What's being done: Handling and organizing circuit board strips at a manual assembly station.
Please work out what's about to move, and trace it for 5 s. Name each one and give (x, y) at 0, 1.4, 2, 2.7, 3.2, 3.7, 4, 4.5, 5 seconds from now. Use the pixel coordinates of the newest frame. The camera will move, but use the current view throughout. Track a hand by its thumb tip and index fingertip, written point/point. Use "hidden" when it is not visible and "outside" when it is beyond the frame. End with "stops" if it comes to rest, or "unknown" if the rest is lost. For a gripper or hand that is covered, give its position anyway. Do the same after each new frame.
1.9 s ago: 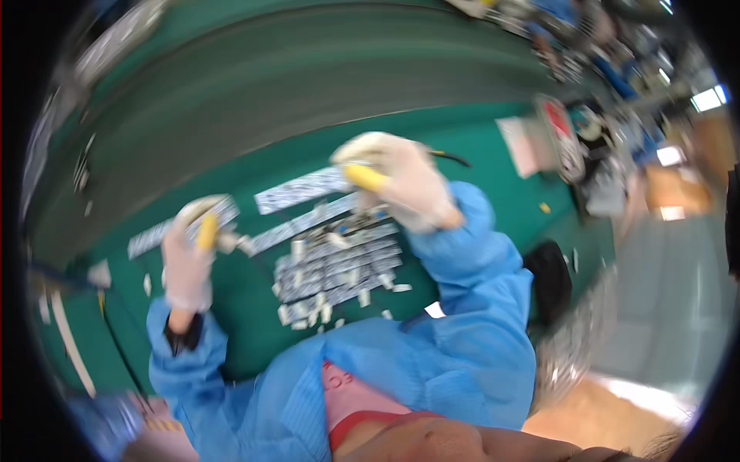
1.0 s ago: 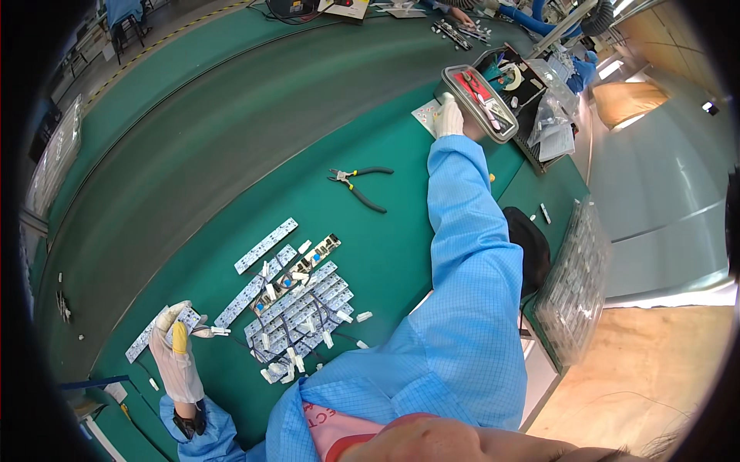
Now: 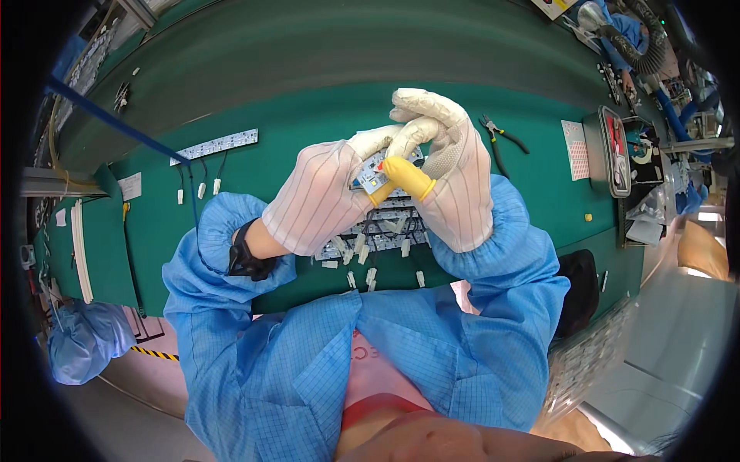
short white LED circuit board with wires: (382, 169) (649, 206) hidden hidden hidden hidden hidden hidden hidden
short white LED circuit board with wires: (360, 149) (360, 149) (360, 149) (389, 152) (401, 151) (392, 156) (379, 158) (345, 156) (357, 154)
left hand: (392, 187)/(383, 139) (335, 151)/(325, 98) (303, 157)/(306, 122) (300, 165)/(310, 123) (310, 174)/(302, 125) (301, 180)/(302, 126) (292, 174)/(299, 128) (286, 152)/(292, 117) (287, 169)/(289, 125)
right hand: (383, 167)/(404, 100) (645, 222)/(652, 209) (630, 196)/(631, 180) (396, 142)/(403, 106) (429, 120)/(416, 105) (431, 135)/(420, 107) (424, 136)/(420, 110) (422, 147)/(408, 115) (425, 137)/(408, 111)

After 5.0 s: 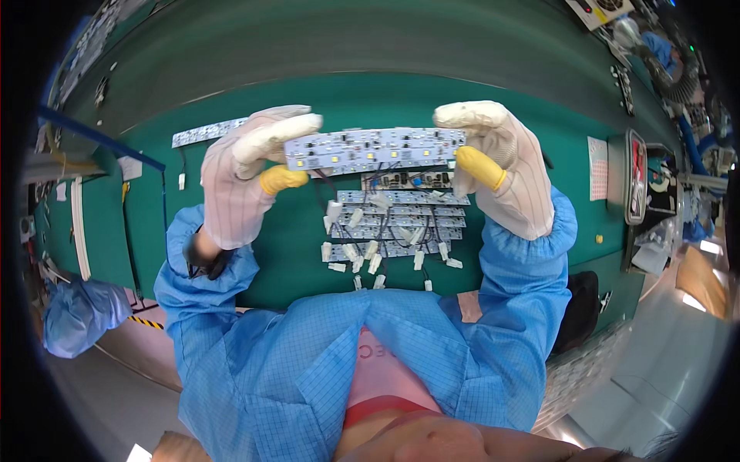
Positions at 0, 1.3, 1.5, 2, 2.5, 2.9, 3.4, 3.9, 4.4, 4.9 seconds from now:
short white LED circuit board with wires: (376, 148) (370, 136) (374, 147) (373, 128) (360, 140) (216, 115) stops
long white LED circuit board with wires: (370, 169) (370, 169) (370, 169) (370, 169) (370, 169) (386, 160) (396, 187) (396, 197) (378, 190) (359, 186)
left hand: (302, 178)/(307, 121) (302, 152)/(300, 105) (311, 199)/(317, 132) (300, 136)/(309, 109) (285, 124)/(311, 104) (190, 121)/(189, 102) (302, 243)/(297, 167) (307, 257)/(296, 190) (270, 242)/(269, 174) (241, 223)/(241, 149)
right hand: (462, 155)/(445, 121) (455, 159)/(439, 118) (447, 126)/(431, 103) (473, 122)/(443, 132) (425, 157)/(421, 108) (445, 168)/(443, 144) (508, 181)/(499, 147) (523, 192)/(501, 156) (503, 194)/(494, 156) (486, 220)/(481, 173)

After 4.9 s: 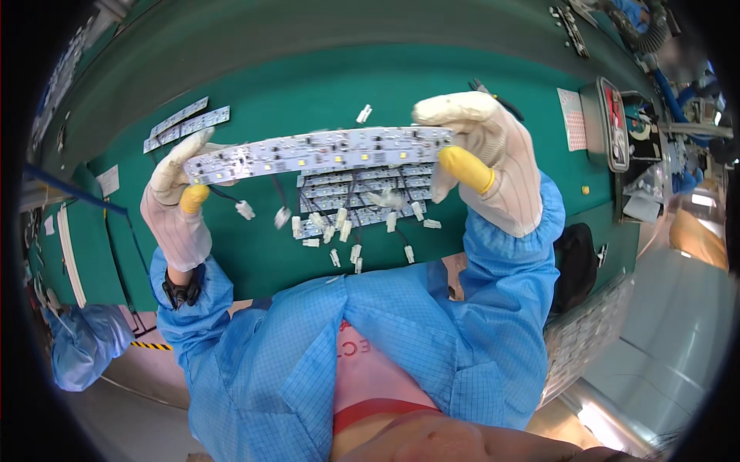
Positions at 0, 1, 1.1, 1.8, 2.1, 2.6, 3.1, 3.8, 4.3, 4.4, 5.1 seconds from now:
long white LED circuit board with wires: (314, 151) (303, 141) (305, 141) (296, 132) (302, 136) (301, 149) (293, 131) (307, 126) (308, 128) (312, 129) (245, 98)
left hand: (198, 195)/(199, 132) (217, 189)/(212, 134) (232, 190)/(227, 137) (205, 166)/(207, 122) (220, 182)/(218, 129) (208, 137)/(208, 106) (195, 154)/(201, 114) (216, 148)/(226, 131) (191, 152)/(218, 126) (196, 155)/(218, 130) (170, 119)/(183, 98)
right hand: (441, 154)/(429, 111) (444, 123)/(427, 93) (442, 113)/(426, 89) (439, 125)/(418, 93) (441, 119)/(421, 94) (418, 180)/(391, 129) (425, 128)/(404, 98) (426, 102)/(416, 110) (428, 109)/(410, 117) (428, 104)/(411, 116) (423, 121)/(422, 82)

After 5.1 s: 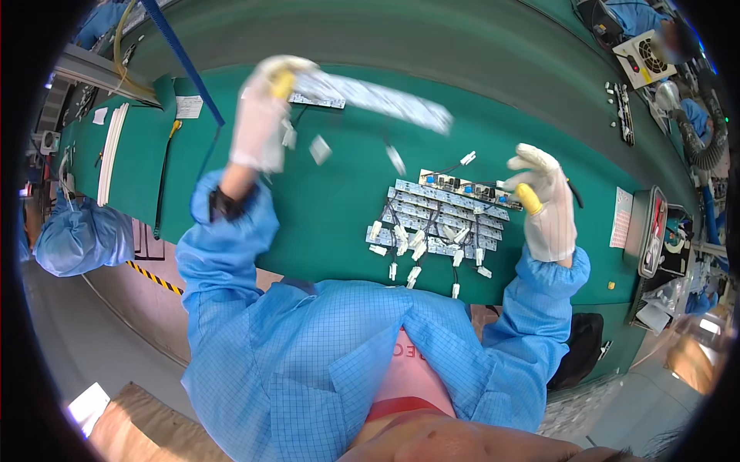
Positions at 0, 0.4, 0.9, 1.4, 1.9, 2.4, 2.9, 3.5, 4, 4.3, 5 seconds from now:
long white LED circuit board with wires: (370, 97) (307, 74) (297, 89) stops
long white LED circuit board with wires: (471, 189) (471, 189) (460, 177) (456, 165) (452, 162) (458, 173) (447, 167) (447, 169) (444, 170) (443, 159) (440, 165)
left hand: (292, 81)/(310, 68) (274, 69)/(287, 57) (359, 170)/(391, 105) (382, 182)/(394, 145) (382, 184)/(392, 133) (373, 203)/(381, 142) (353, 185)/(367, 128) (351, 191)/(366, 130) (347, 188)/(369, 136) (347, 173)/(365, 116) (326, 164)/(336, 111)
right hand: (520, 185)/(523, 149) (518, 207)/(517, 187) (545, 187)/(538, 174) (557, 182)/(538, 150) (552, 181)/(534, 153) (564, 204)/(548, 155) (559, 199)/(546, 157) (545, 192)/(547, 159) (537, 186)/(539, 168) (550, 178)/(539, 155) (542, 193)/(532, 165)

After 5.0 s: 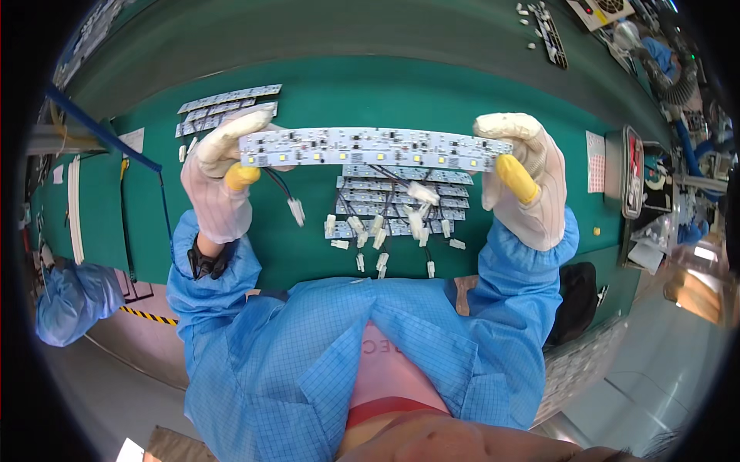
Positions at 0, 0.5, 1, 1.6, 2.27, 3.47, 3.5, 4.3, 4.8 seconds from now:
long white LED circuit board with wires: (376, 147) (371, 136) (370, 137) (376, 125) (376, 122) (364, 132) (369, 130) (279, 76) (233, 84)
long white LED circuit board with wires: (408, 173) (408, 173) (408, 173) (408, 173) (408, 173) (408, 173) (408, 173) (408, 173) (386, 159)
left hand: (252, 176)/(259, 115) (248, 137)/(258, 97) (249, 154)/(253, 102) (268, 155)/(273, 100) (265, 131)/(269, 90) (253, 116)/(275, 102) (250, 114)/(278, 100) (203, 81)/(217, 70) (258, 134)/(287, 85)
right hand: (497, 157)/(483, 126) (495, 171)/(476, 128) (497, 162)/(479, 122) (491, 143)/(475, 108) (498, 152)/(474, 115) (475, 144)/(461, 140) (484, 134)/(465, 139) (457, 176)/(452, 137) (514, 163)/(512, 137)

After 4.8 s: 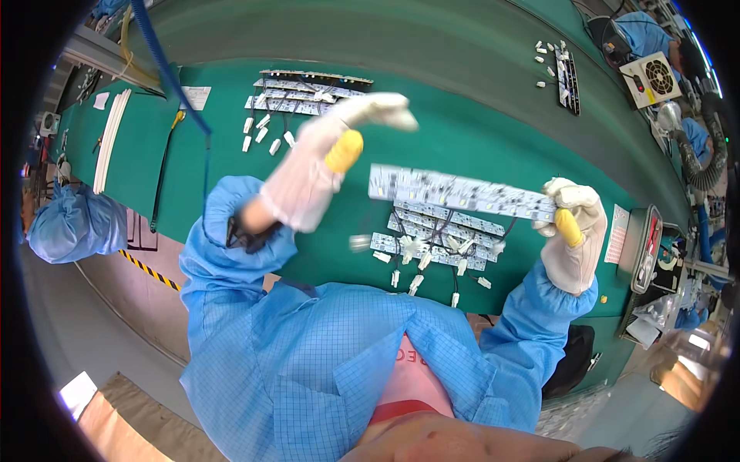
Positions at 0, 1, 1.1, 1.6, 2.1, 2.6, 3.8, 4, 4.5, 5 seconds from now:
long white LED circuit board with wires: (465, 193) (459, 173) (461, 173) (455, 171) (444, 172) (444, 169) (445, 161) (447, 162) (434, 167) (441, 163)
left hand: (361, 136)/(388, 99) (380, 194)/(388, 142) (383, 193)/(392, 139) (364, 172)/(372, 118) (348, 158)/(351, 107) (363, 137)/(366, 99) (365, 160)/(377, 115) (366, 146)/(373, 104) (363, 118)/(360, 93) (358, 178)/(385, 122)
right hand: (559, 221)/(561, 199) (566, 196)/(543, 168) (566, 196)/(544, 169) (559, 213)/(541, 175) (538, 214)/(534, 183) (543, 230)/(535, 187) (546, 202)/(535, 164) (549, 206)/(537, 175) (537, 230)/(519, 182) (537, 175)/(522, 157)

